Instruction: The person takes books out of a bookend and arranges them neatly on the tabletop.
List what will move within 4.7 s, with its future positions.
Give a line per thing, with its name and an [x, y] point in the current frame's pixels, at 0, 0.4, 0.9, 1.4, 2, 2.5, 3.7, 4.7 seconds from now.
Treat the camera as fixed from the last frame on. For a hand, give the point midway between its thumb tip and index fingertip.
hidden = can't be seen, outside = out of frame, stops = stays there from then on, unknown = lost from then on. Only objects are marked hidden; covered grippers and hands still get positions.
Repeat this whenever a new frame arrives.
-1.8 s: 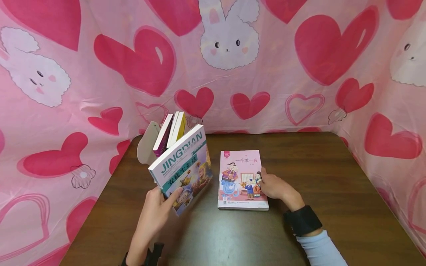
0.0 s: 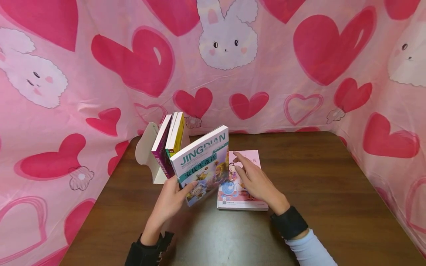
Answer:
white and teal JINGDIAN book: [203, 167] [210, 168] [213, 168] [214, 168] [219, 167] [222, 167] [233, 168] [239, 172]
left hand: [195, 175] [201, 176] [203, 173] [203, 169] [204, 169] [206, 168] [212, 162] [218, 162]
right hand: [234, 162] [234, 162] [235, 163] [238, 163] [242, 163] [244, 165] [253, 165] [258, 167]

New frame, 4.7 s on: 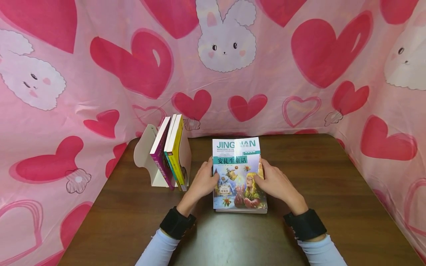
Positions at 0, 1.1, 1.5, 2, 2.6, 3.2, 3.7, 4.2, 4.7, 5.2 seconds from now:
left hand: [216, 164] [219, 170] [219, 171] [220, 172] [220, 172] [220, 172] [220, 173] [220, 171] [219, 175] [209, 181]
right hand: [257, 169] [256, 174] [255, 175] stops

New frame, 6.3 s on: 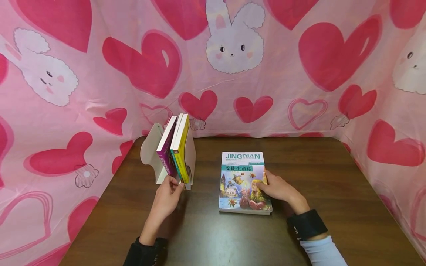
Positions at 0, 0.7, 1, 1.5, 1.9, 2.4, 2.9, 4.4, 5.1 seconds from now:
magenta fairy tale book: [169, 150] [169, 150] [168, 150] [168, 149] [167, 151] [167, 152] [166, 153] [163, 157] [162, 160]
left hand: [180, 186] [169, 166] [172, 166] [172, 166] [173, 168] [173, 167] [172, 167] [168, 172] [166, 175]

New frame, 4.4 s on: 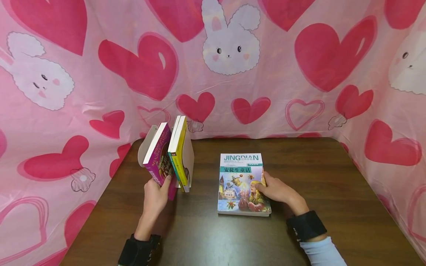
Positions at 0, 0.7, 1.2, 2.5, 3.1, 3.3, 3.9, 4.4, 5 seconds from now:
magenta fairy tale book: [161, 160] [159, 162] [158, 164] [155, 172] [157, 176] [156, 178] [155, 183] [154, 189] [155, 193]
left hand: [166, 175] [164, 177] [163, 180] [158, 191] [160, 196] [160, 197] [158, 204] [156, 210] [157, 214]

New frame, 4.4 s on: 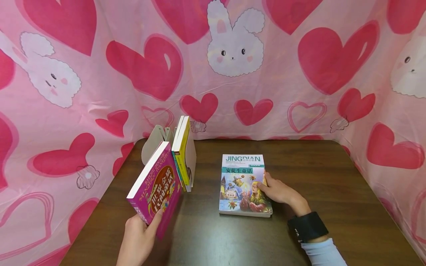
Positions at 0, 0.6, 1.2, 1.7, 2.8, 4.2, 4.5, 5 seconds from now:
magenta fairy tale book: [158, 187] [159, 191] [171, 189] [178, 184] [193, 178] [210, 173] [215, 172] [218, 171]
left hand: [159, 207] [160, 212] [172, 208] [179, 203] [191, 190] [203, 182] [206, 181] [208, 179]
right hand: [262, 180] [262, 180] [262, 180] [262, 179] [256, 168] [241, 168] stops

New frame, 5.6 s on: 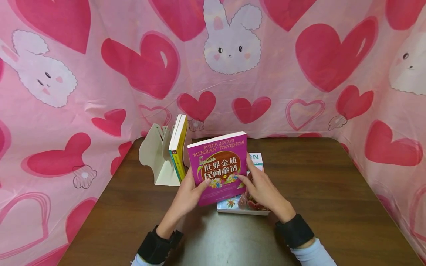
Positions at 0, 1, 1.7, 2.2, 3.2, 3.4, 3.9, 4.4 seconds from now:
magenta fairy tale book: [219, 169] [226, 168] [230, 170] [234, 173] [242, 177] stops
left hand: [208, 172] [207, 169] [207, 168] [213, 168] [222, 171] [223, 171] [224, 174] [224, 175]
right hand: [242, 166] [245, 168] [249, 170] [252, 174] [259, 176] stops

